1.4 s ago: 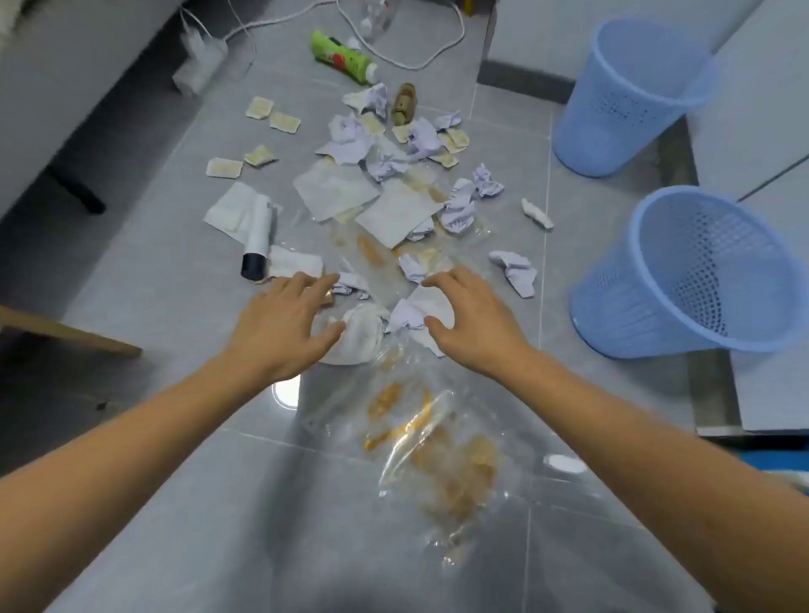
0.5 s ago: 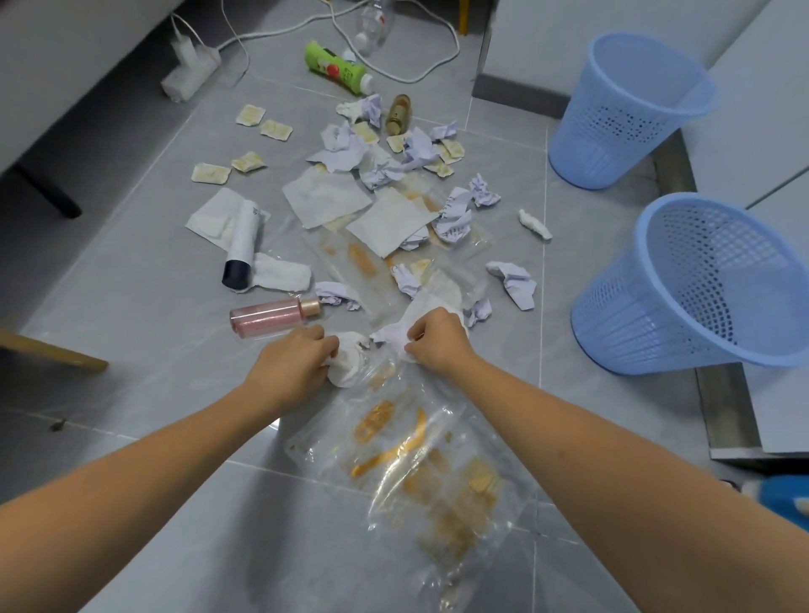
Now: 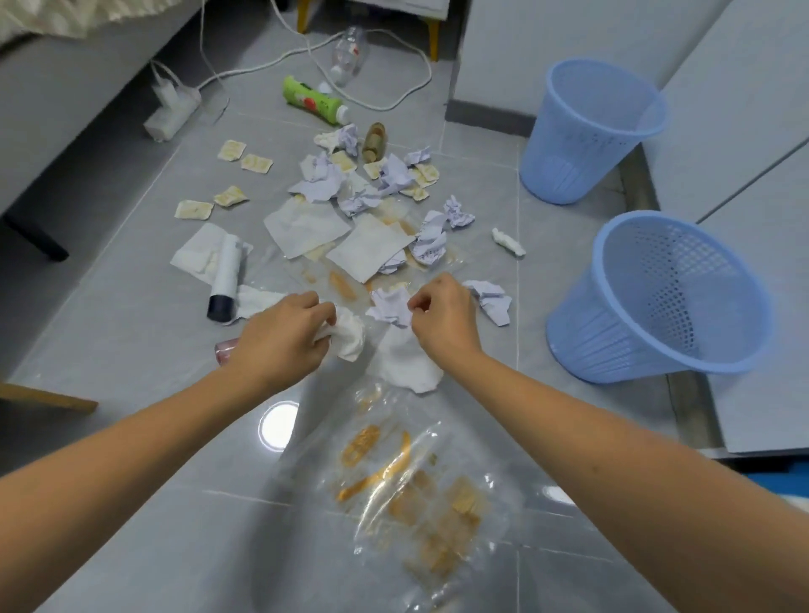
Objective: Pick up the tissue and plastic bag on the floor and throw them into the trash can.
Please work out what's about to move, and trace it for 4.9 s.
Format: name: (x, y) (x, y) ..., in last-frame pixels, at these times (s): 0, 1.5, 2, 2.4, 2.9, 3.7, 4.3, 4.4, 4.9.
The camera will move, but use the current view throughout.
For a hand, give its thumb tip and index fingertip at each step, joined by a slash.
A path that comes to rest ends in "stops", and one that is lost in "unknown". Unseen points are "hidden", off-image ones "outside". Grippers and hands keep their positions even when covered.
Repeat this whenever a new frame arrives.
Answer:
clear plastic bag with orange print: (402, 490) (397, 488) (401, 425) (403, 258) (419, 225) (425, 320) (453, 230) (443, 226) (442, 291)
left hand: (327, 334)/(324, 326) (329, 475)/(282, 458) (319, 404)/(280, 377) (297, 271)/(313, 243) (270, 199)/(296, 160) (424, 266)/(420, 212) (365, 247)/(373, 226) (354, 243)/(353, 214) (335, 216)/(371, 188)
right hand: (430, 312)/(417, 313) (433, 447)/(436, 415) (457, 398)/(463, 390) (512, 211)/(525, 219) (575, 224)/(527, 188) (467, 363)/(502, 249) (527, 206)/(507, 211) (527, 199)/(500, 205) (590, 217)/(503, 207)

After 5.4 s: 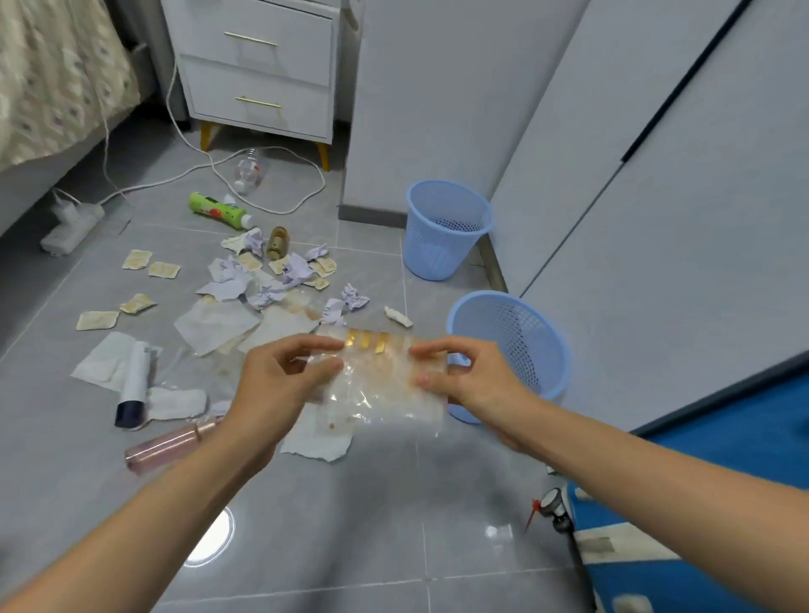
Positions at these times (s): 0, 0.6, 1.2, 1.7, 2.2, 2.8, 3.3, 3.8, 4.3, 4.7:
clear plastic bag with orange print: (379, 382) (504, 348) (500, 373) (493, 366) (486, 358) stops
small crumpled lavender paper: (295, 385) (295, 385) (295, 385) (295, 385) (295, 385) (303, 390) (385, 321) hidden hidden hidden
small crumpled paper scrap: (360, 397) (360, 397) (360, 397) (360, 397) (360, 397) (366, 398) (438, 329) hidden hidden hidden
folded white tissue: (177, 403) (177, 403) (177, 403) (177, 403) (177, 403) (177, 403) (177, 403) (177, 403) (177, 403) (195, 398)
left hand: (340, 362)/(342, 345) (492, 346)/(503, 326) (499, 341)/(501, 344) (328, 333)/(331, 324) (268, 412)/(266, 398) (306, 397)/(300, 382) (394, 326)/(383, 320) (447, 331)/(443, 316) (172, 397)/(181, 391) (197, 409)/(195, 390)
right hand: (415, 382)/(411, 354) (531, 353)/(528, 340) (512, 337)/(511, 341) (418, 327)/(409, 326) (349, 403)/(361, 384) (361, 401)/(365, 399) (436, 331)/(437, 326) (485, 328)/(480, 311) (369, 372)/(361, 351) (377, 383)/(373, 371)

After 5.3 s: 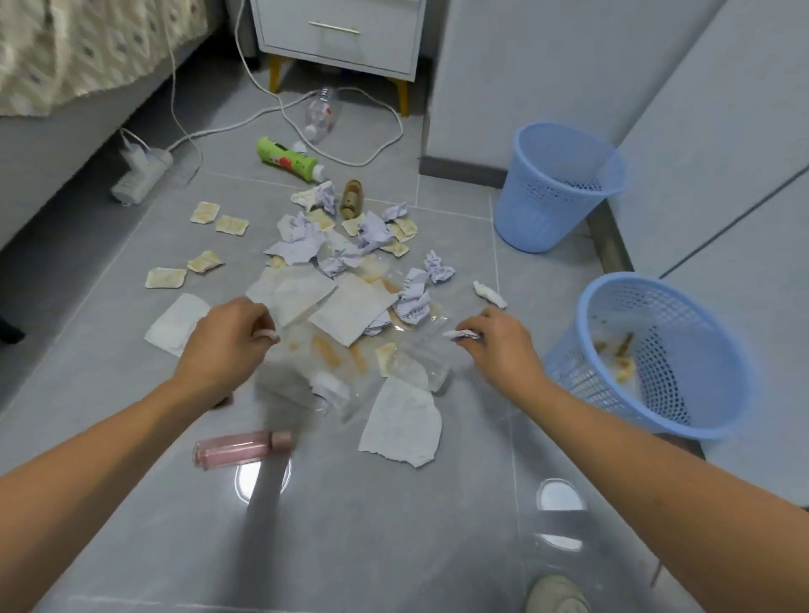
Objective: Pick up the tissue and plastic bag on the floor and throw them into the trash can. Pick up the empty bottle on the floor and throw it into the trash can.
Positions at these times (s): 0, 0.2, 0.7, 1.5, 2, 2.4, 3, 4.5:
folded white tissue: (267, 335) (389, 311) (654, 338) hidden hidden hidden hidden hidden
long crumpled lavender paper: (463, 335) (499, 311) (687, 340) hidden hidden hidden hidden hidden
white bottle with dark cap: (205, 348) (205, 348) (205, 348) (205, 348) (210, 348) (228, 331) (587, 219) (553, 155)
pink bottle with gold cap: (241, 447) (241, 447) (241, 447) (241, 447) (232, 448) (312, 386) (661, 262) (569, 165)
left hand: (272, 336)/(268, 337) (392, 313)/(395, 312) (660, 368)/(662, 336) (250, 391)/(253, 379) (237, 372)/(201, 382) (224, 344)/(210, 372) (565, 227)/(536, 253) (546, 160)/(542, 159)
right hand: (455, 338)/(457, 334) (492, 312)/(492, 305) (674, 355)/(678, 336) (343, 371)/(329, 362) (258, 458)/(262, 432) (330, 400)/(339, 372) (645, 291)/(664, 283) (570, 177)/(571, 176)

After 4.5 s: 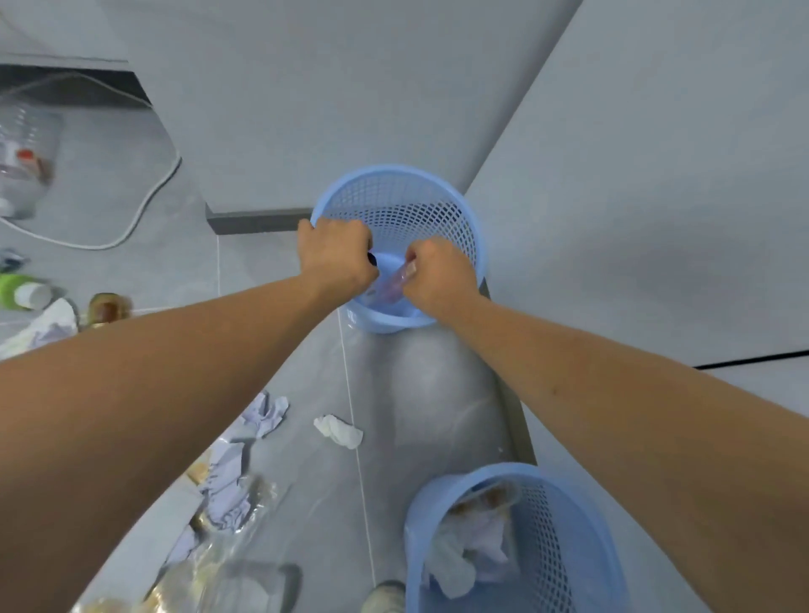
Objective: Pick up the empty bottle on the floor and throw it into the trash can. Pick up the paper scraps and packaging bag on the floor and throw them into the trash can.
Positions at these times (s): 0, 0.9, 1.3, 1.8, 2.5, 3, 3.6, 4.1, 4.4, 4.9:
white bottle with dark cap: (373, 262) hidden hidden hidden hidden (407, 314) stops
pink bottle with gold cap: (396, 282) hidden hidden hidden hidden (417, 328) (417, 328) hidden hidden hidden
crumpled lavender paper: (95, 469) (95, 469) (95, 469) (113, 465) (94, 468) (382, 603) hidden hidden hidden hidden
crumpled printed paper: (226, 485) (226, 485) (220, 466) (225, 476) (229, 507) (469, 600) hidden hidden hidden hidden
crumpled lavender paper ball: (264, 413) (264, 413) (264, 413) (264, 413) (264, 413) (264, 413) (264, 413) (280, 402) (279, 411) (435, 560)
twisted white tissue: (339, 431) (339, 431) (339, 431) (339, 431) (339, 431) (339, 431) (339, 431) (327, 425) (327, 430) (531, 612)
left hand: (368, 261)/(364, 252) outside (61, 569)/(65, 535) (104, 479)/(103, 462) (78, 494)/(76, 486) outside (369, 540)/(361, 516) (277, 421)/(277, 388) (269, 435)/(277, 409) outside/(453, 559)
right hand: (409, 277)/(412, 267) outside/(125, 578) (186, 535)/(208, 494) (216, 506)/(213, 478) (211, 540)/(214, 516) outside (442, 591)/(436, 571) (323, 441)/(331, 410) (334, 448)/(329, 430) outside

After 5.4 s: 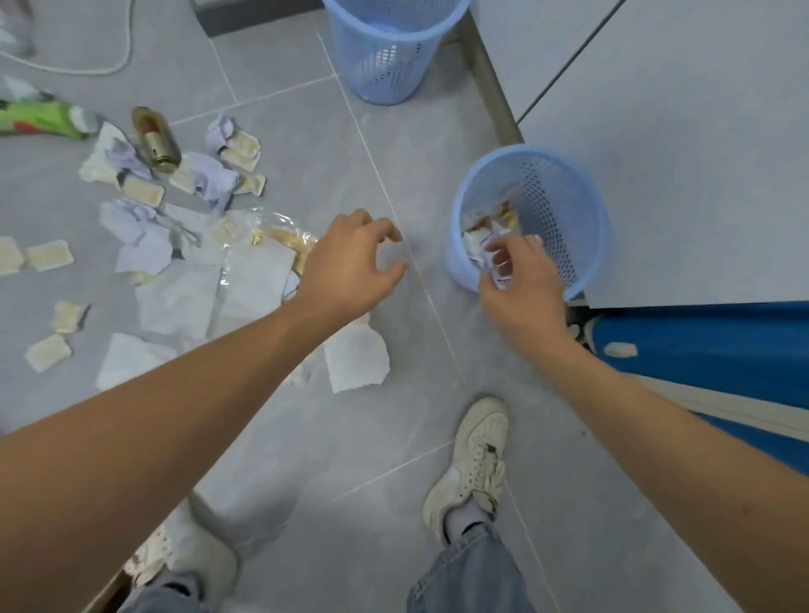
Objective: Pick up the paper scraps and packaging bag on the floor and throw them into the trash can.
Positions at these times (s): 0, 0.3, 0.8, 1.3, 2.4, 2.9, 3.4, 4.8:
square white tissue sheet: (257, 278) (257, 278) (264, 276) (267, 308) (520, 247) (454, 236) hidden hidden
torn white tissue sheet: (356, 355) (356, 355) (343, 355) (329, 360) (550, 230) (485, 234) hidden hidden
flat lavender paper scrap: (145, 253) (145, 253) (145, 253) (145, 253) (145, 253) (145, 253) (145, 253) (469, 200)
small folded lavender paper: (287, 284) (287, 284) (287, 284) (287, 284) (287, 284) (287, 284) (266, 289) (538, 210)
left hand: (404, 261)/(397, 240) (245, 348)/(244, 333) (251, 315)/(248, 284) (251, 305)/(250, 308) (525, 238)/(513, 212) (242, 312)/(243, 308) (151, 314)/(135, 291) (447, 197)/(450, 176)
right hand: (489, 275)/(491, 255) (364, 343)/(365, 320) (345, 376)/(339, 337) (345, 369)/(341, 364) (546, 234)/(549, 214) (312, 280)/(298, 269) (267, 300)/(260, 287) (525, 215)/(532, 197)

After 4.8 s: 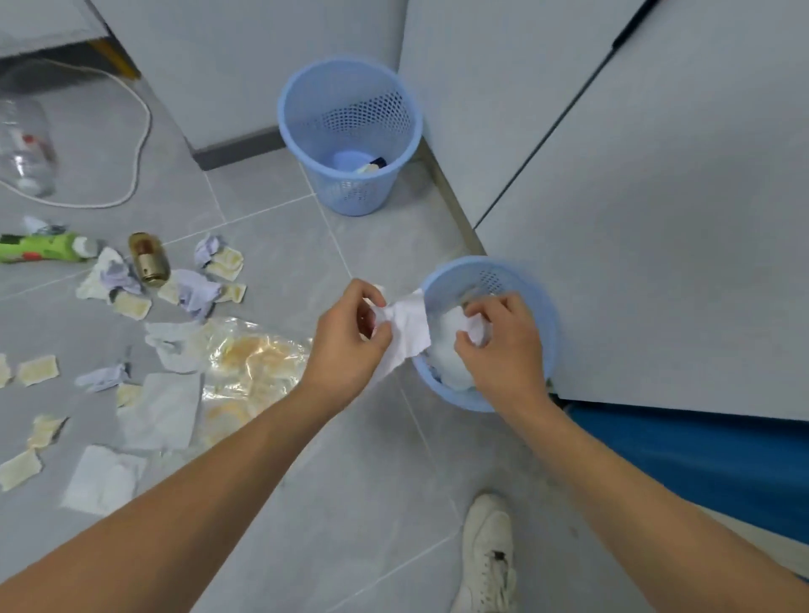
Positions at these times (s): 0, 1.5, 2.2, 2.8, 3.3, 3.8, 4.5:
crumpled lavender paper scrap: (104, 377) (80, 372) (92, 372) (388, 329) hidden hidden hidden
large crumpled lavender paper: (196, 291) (192, 289) (201, 293) (478, 320) hidden hidden hidden
left hand: (383, 326)/(382, 310) (77, 386)/(69, 366) (99, 375)/(84, 368) (399, 335)/(381, 316) (410, 374)/(391, 346) (101, 490)/(102, 480) (43, 467)/(42, 455)
right hand: (462, 333)/(467, 318) (186, 326)/(180, 304) (192, 312)/(181, 301) (455, 345)/(471, 316) (475, 345)/(476, 314) (259, 444)/(242, 421) (223, 422)/(217, 379)

